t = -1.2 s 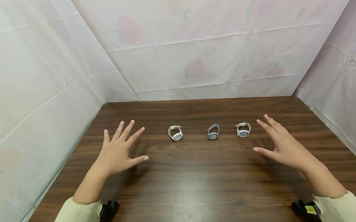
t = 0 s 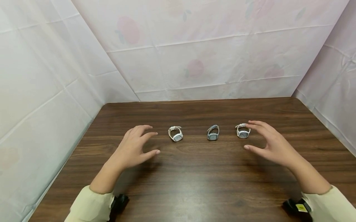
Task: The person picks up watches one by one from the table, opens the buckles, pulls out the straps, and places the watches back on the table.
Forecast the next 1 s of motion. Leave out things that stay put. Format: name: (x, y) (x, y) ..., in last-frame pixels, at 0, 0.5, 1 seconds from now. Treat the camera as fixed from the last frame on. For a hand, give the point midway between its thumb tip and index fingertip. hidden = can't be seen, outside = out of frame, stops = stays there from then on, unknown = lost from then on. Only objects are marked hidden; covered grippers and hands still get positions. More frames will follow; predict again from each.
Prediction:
right hand: (241, 138) (234, 139) (225, 141)

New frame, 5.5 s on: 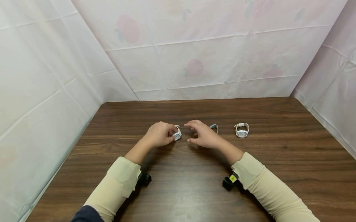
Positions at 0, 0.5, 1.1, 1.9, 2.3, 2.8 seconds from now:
white wristwatch: (177, 134) (177, 133) (178, 132) (181, 131) (183, 132) (184, 132)
right hand: (181, 133) (181, 132) (183, 131) (184, 124) stops

